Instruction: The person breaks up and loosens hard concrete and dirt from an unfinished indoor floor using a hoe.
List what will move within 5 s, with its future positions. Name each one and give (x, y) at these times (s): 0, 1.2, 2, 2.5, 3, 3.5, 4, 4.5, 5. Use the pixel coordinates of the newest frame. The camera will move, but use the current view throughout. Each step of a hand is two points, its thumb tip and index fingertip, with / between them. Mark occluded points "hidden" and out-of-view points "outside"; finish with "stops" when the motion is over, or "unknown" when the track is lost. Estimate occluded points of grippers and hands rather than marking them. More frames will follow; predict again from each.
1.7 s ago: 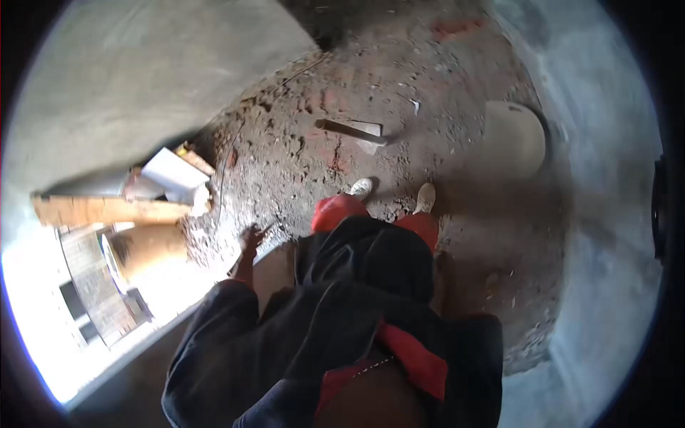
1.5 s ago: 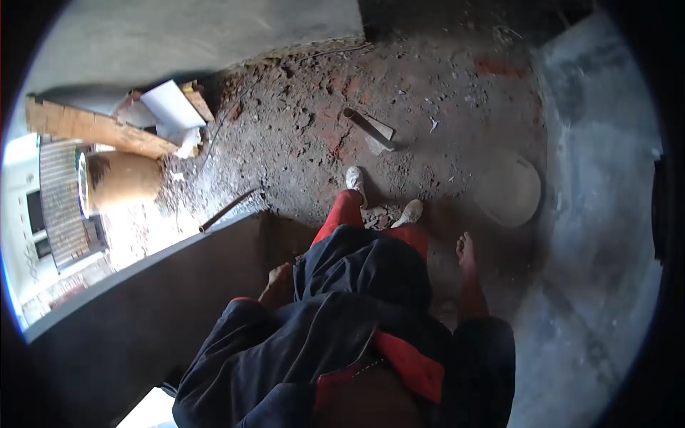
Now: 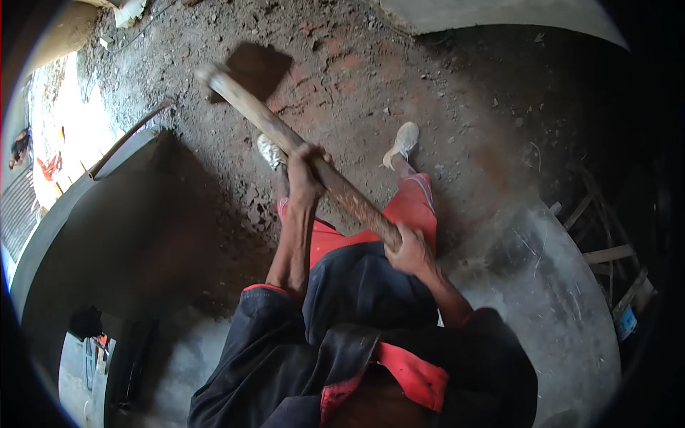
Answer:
wooden-handled hoe: (280, 135) (297, 102) (360, 127) (335, 104) (271, 126) (312, 163) (295, 145) (296, 128) (323, 158)
left hand: (311, 143)/(316, 144) (283, 63)/(284, 70) (370, 135)/(370, 140) (334, 60)/(336, 70) (314, 143)/(313, 145) (323, 196)/(323, 199) (304, 152)/(301, 155) (297, 114)/(305, 119) (356, 210)/(355, 211)
right hand: (388, 246)/(398, 228) (309, 147)/(318, 140) (379, 206)/(385, 206) (353, 143)/(361, 141) (340, 209)/(347, 200) (322, 262)/(328, 260) (305, 218)/(313, 213) (318, 190)/(327, 185) (349, 264)/(355, 258)

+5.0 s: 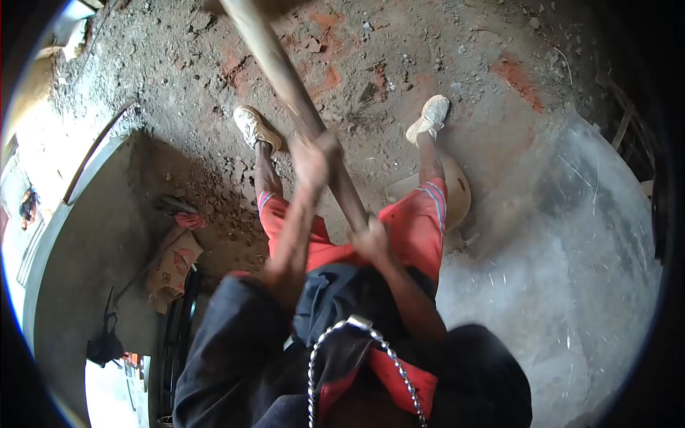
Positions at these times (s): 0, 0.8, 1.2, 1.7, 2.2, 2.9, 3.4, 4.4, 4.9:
wooden-handled hoe: (293, 94) (257, 53) (383, 128) (313, 98) (208, 138) (162, 159) (224, 155) (137, 161) (195, 189)
left hand: (332, 138)/(332, 141) (303, 54)/(314, 66) (410, 159)/(409, 163) (322, 108)/(329, 115) (229, 143)/(237, 139) (193, 179)/(201, 177) (249, 183)/(251, 184) (111, 144)/(119, 142) (214, 210)/(219, 205)
right hand: (351, 229)/(360, 218) (374, 152)/(385, 147) (418, 238)/(422, 235) (347, 193)/(358, 190) (297, 204)/(306, 186) (260, 229)/(268, 217) (280, 255)/(286, 248) (175, 181)/(178, 172) (259, 265)/(263, 255)

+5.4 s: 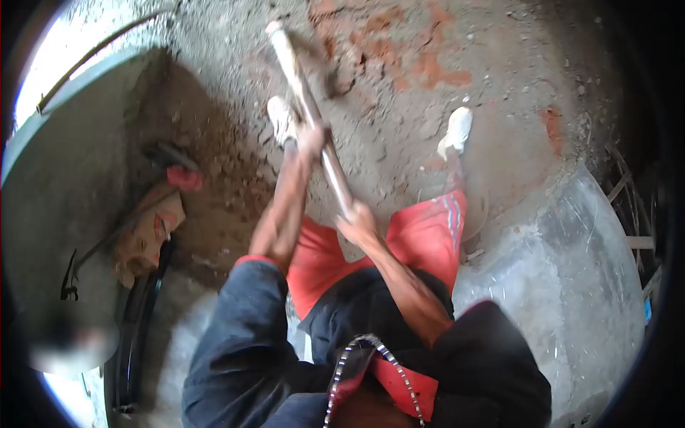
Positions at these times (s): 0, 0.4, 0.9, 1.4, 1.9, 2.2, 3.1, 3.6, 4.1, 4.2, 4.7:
wooden-handled hoe: (307, 105) (237, 58) (317, 108) (385, 129) (406, 97) (416, 161) (363, 157) (343, 158) (335, 149) (348, 159) (327, 171)
left hand: (314, 119)/(311, 121) outside/(226, 9) (372, 181)/(368, 177) (392, 157)/(389, 161) (420, 53)/(410, 61) (430, 200)/(428, 203) (393, 211)/(389, 209) (355, 184)/(356, 190) (327, 93)/(327, 100) (359, 166)/(356, 171) (319, 126)/(324, 136)
right hand: (334, 214)/(341, 206) (293, 132)/(302, 117) (384, 260)/(392, 250) (390, 244)/(396, 242) (396, 165)/(405, 164) (417, 284)/(421, 281) (383, 275)/(387, 265) (352, 262)/(357, 257) (334, 181)/(342, 178) (357, 244)/(363, 241) (337, 201)/(344, 197)

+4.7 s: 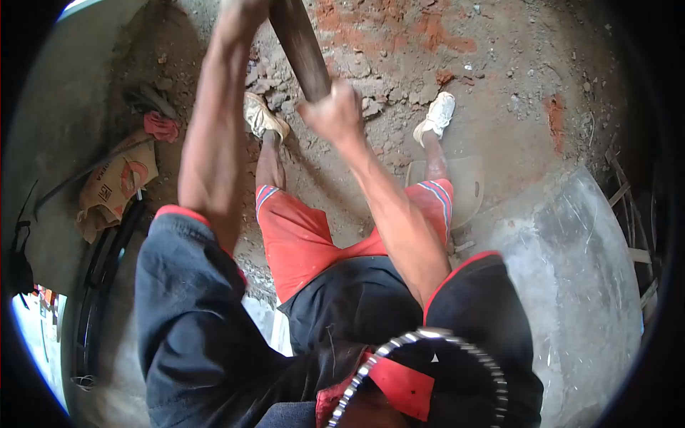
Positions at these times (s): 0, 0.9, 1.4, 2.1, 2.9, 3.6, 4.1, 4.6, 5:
wooden-handled hoe: (298, 39) (382, 25) outside (414, 5) (510, 43) (502, 65) (382, 128) (306, 109) (235, 99)
left hand: outside outside (470, 8)/(462, 16) (475, 43)/(455, 42) (539, 36)/(531, 40) (527, 44)/(517, 41) (391, 172)/(383, 173) unknown
right hand: (308, 103)/(318, 102) (381, 106)/(384, 109) (417, 124)/(421, 120) (411, 156)/(419, 148) (470, 115)/(471, 108) (461, 120)/(465, 120) (369, 259)/(375, 255) unknown

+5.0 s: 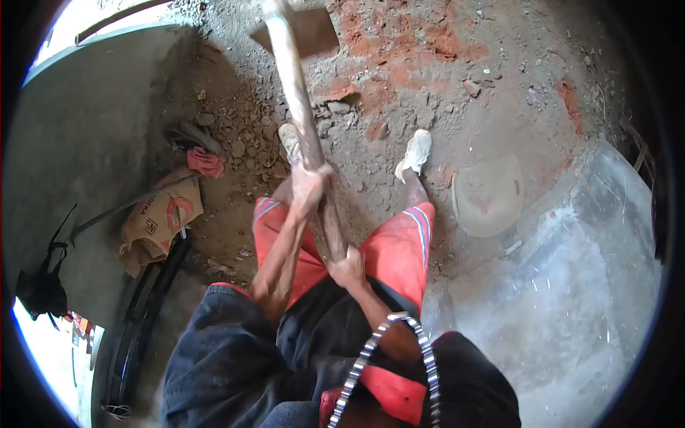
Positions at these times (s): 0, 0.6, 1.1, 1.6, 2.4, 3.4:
wooden-handled hoe: (302, 116) (334, 161) (283, 103) (274, 129) (346, 115) (406, 171)
left hand: (326, 159)/(325, 160) (345, 194)/(341, 190) (294, 107)/(294, 111) (273, 100)/(278, 108) (364, 71)/(361, 82) (407, 195)/(401, 197)
right hand: (327, 252)/(336, 248) (334, 270)/(340, 267) (286, 190)/(295, 188) (292, 191)/(303, 181) (347, 184)/(355, 173) (380, 272)/(385, 270)

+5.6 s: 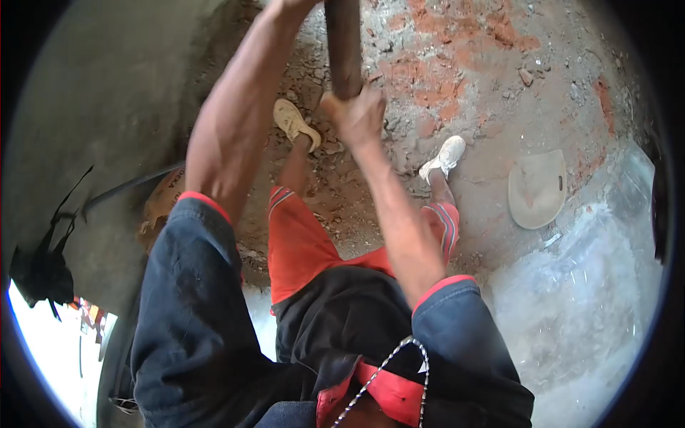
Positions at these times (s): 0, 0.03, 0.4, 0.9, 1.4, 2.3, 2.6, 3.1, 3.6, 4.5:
wooden-handled hoe: (347, 53) (344, 51) (348, 144) (376, 142) (296, 90) (281, 102) (326, 160) (310, 100) (302, 82) (291, 84)

